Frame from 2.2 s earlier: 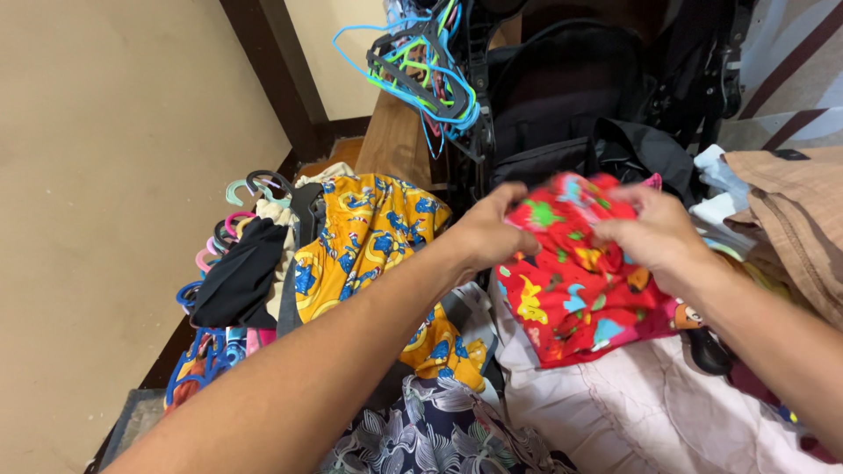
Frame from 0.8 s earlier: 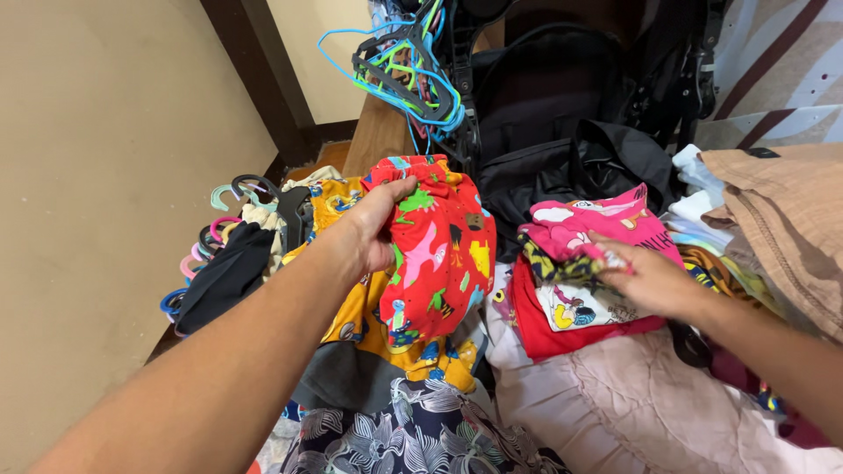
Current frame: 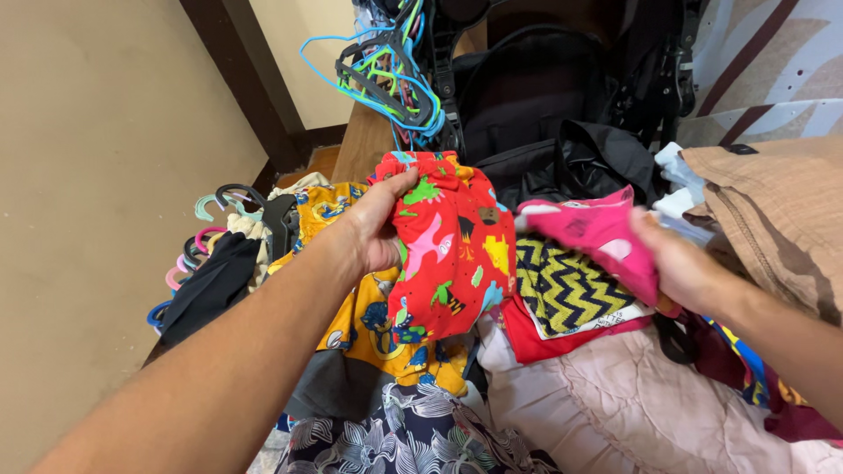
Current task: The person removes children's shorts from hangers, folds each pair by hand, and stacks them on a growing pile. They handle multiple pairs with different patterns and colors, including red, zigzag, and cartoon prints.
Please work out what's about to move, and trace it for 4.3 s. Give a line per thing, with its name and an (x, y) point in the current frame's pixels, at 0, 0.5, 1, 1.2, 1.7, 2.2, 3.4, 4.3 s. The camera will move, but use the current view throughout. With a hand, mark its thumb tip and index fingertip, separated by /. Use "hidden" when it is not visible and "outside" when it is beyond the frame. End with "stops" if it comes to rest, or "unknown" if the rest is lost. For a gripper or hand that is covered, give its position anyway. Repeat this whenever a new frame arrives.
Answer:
red dinosaur-print shorts: (448, 245) (475, 231) (504, 228) (558, 225) (577, 300) (560, 323) stops
pink teddy-bear garment: (595, 240) (594, 261) (624, 229) (675, 171) (611, 213) (590, 229) (552, 278) (552, 278)
yellow Sonic-print pants: (362, 296) (362, 296) (362, 296) (362, 296) (362, 296) (338, 261) (252, 238) (304, 226)
black plastic hanger: (279, 221) (279, 221) (279, 221) (279, 221) (279, 221) (279, 221) (185, 97) (259, 76)
left hand: (417, 169)/(453, 185) (426, 152)/(465, 173) (435, 150)/(476, 173) (476, 149)/(518, 167) (535, 225)/(536, 235) (447, 250)/(438, 240) (113, 214)/(147, 244) (191, 174)/(213, 236)
right hand: (633, 212)/(598, 225) (613, 278)/(640, 237) (661, 210)/(627, 219) (745, 137)/(691, 129) (580, 281)/(570, 264) (531, 264)/(531, 216) (405, 175)/(432, 88) (439, 169)/(490, 109)

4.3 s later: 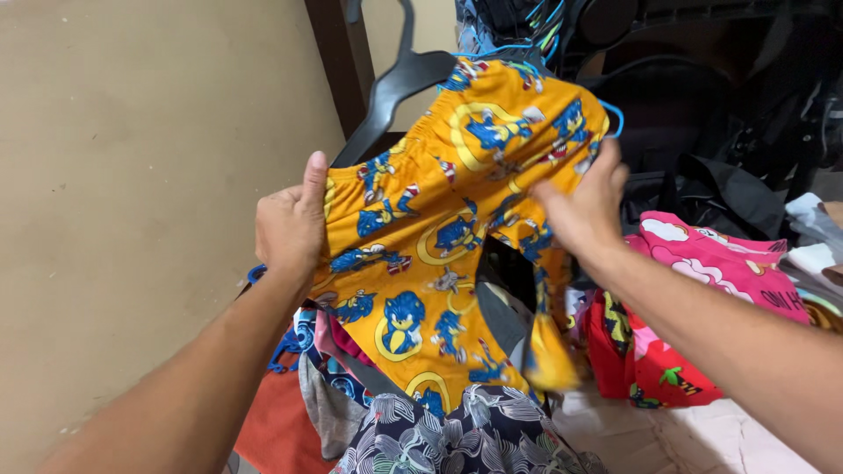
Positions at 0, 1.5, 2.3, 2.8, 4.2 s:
yellow Sonic-print pants: (441, 217) (428, 252) (435, 251) (431, 257) (421, 253)
black plastic hanger: (402, 82) (436, 121) (448, 156) (437, 173) (434, 153)
left hand: (321, 159)/(320, 218) (324, 166)/(330, 188) (421, 199)/(400, 200) (353, 271)/(356, 226) (293, 264)/(305, 253)
right hand: (535, 188)/(595, 138) (477, 135)/(484, 113) (513, 111)/(502, 110) (455, 162)/(453, 151) (462, 130)/(464, 130)

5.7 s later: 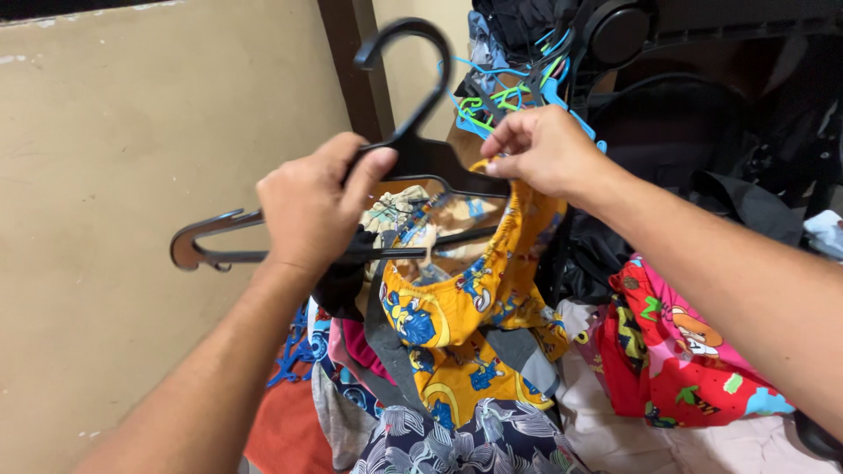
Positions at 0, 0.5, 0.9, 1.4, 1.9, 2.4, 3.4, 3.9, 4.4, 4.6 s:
yellow Sonic-print pants: (468, 290) (471, 287) (480, 289) (489, 293) (471, 307) (539, 296) (562, 299) (523, 283) (498, 265) (478, 261)
black plastic hanger: (395, 169) (360, 156) (356, 168) (348, 181) (368, 142) (391, 148) (562, 59) (543, 82) stops
left hand: (385, 151)/(364, 166) (330, 143)/(317, 172) (328, 153)/(314, 184) (302, 175)/(315, 213) (323, 160)/(344, 184) (348, 145)/(356, 184) (548, 276)/(550, 247) (472, 214)/(477, 171) (419, 170)/(430, 154) (419, 176)/(421, 127)
right hand: (493, 167)/(491, 155) (525, 164)/(526, 141) (569, 178)/(553, 166) (561, 182)/(543, 191) (523, 232)/(502, 217) (597, 138)/(581, 161) (619, 117)/(599, 129) (549, 153)/(542, 170) (570, 169)/(590, 139) (549, 184)/(500, 165)

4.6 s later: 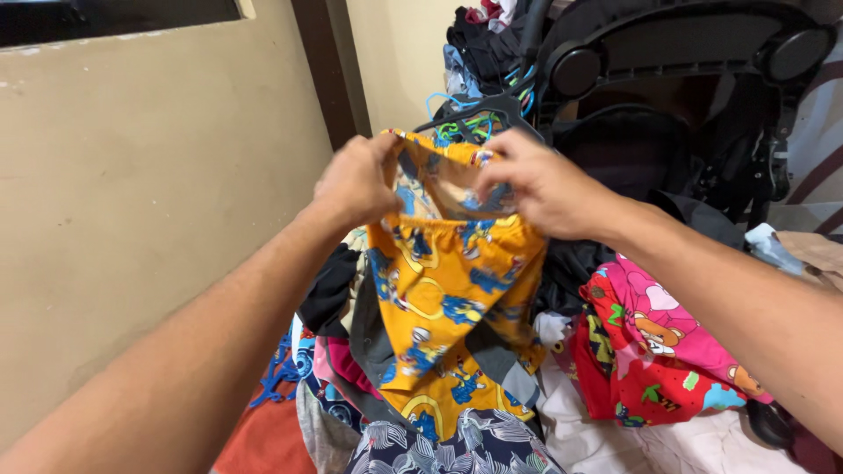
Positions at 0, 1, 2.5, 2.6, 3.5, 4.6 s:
yellow Sonic-print pants: (454, 270) (463, 263) (479, 270) (477, 262) (464, 262) (456, 238)
left hand: (398, 191)/(399, 147) (424, 158)/(437, 178) (421, 194)/(454, 184) (448, 156)/(458, 166) (419, 157)/(455, 107) (349, 159)/(374, 112)
right hand: (517, 197)/(471, 180) (539, 168)/(516, 154) (541, 150)/(524, 157) (513, 149)/(501, 155) (494, 277)/(477, 286) (535, 213)/(512, 178)

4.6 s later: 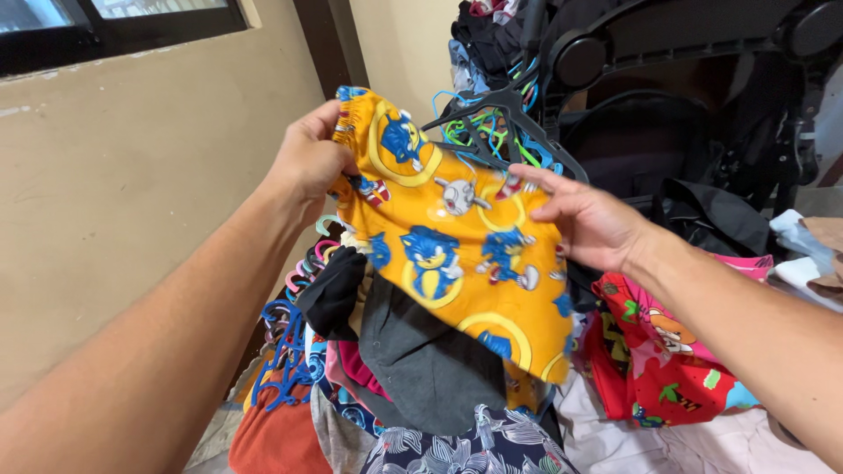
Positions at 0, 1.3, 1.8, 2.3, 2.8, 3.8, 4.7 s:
yellow Sonic-print pants: (461, 237) (466, 197) (423, 273) (377, 301) (339, 286) (297, 242) (299, 280)
left hand: (349, 163)/(371, 114) (341, 157)/(335, 127) (300, 194)/(303, 166) (220, 172)/(241, 156) (220, 146)/(222, 154) (65, 176)/(69, 168) (70, 218)/(76, 214)
right hand: (541, 207)/(516, 172) (535, 135)/(553, 133) (479, 230)/(493, 225) (404, 271)/(398, 263) (437, 311)/(430, 299) (461, 265)/(465, 271) (484, 251)/(482, 259)

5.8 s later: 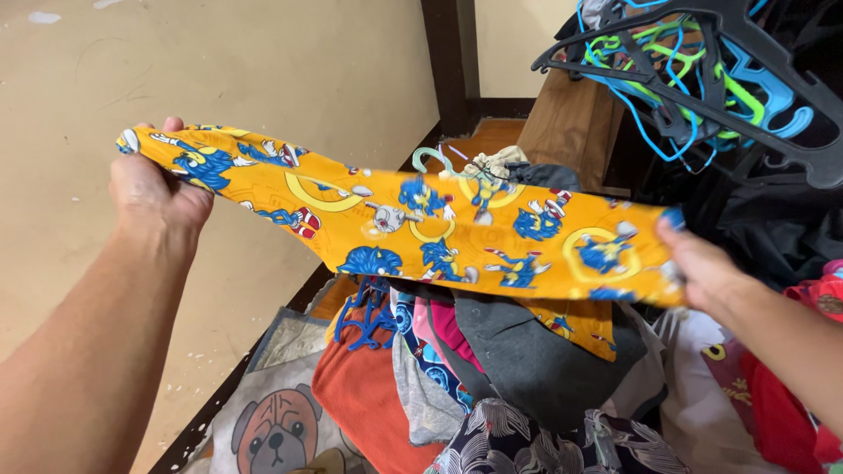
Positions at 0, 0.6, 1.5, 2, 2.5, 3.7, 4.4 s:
yellow Sonic-print pants: (402, 224) (391, 232) (381, 241) (397, 236) (386, 237) (403, 250) (402, 241)
left hand: (144, 135)/(153, 125) (150, 131)/(159, 124) (254, 139)/(253, 147) (249, 132)/(245, 132) (233, 143)/(226, 144) (273, 167)/(256, 159) (248, 176)/(231, 172)
right hand: (658, 219)/(632, 232) (620, 278)/(612, 286) (477, 226)/(466, 224) (494, 308)/(497, 281) (508, 308)/(508, 293) (529, 242)/(548, 258) (564, 250)/(556, 260)

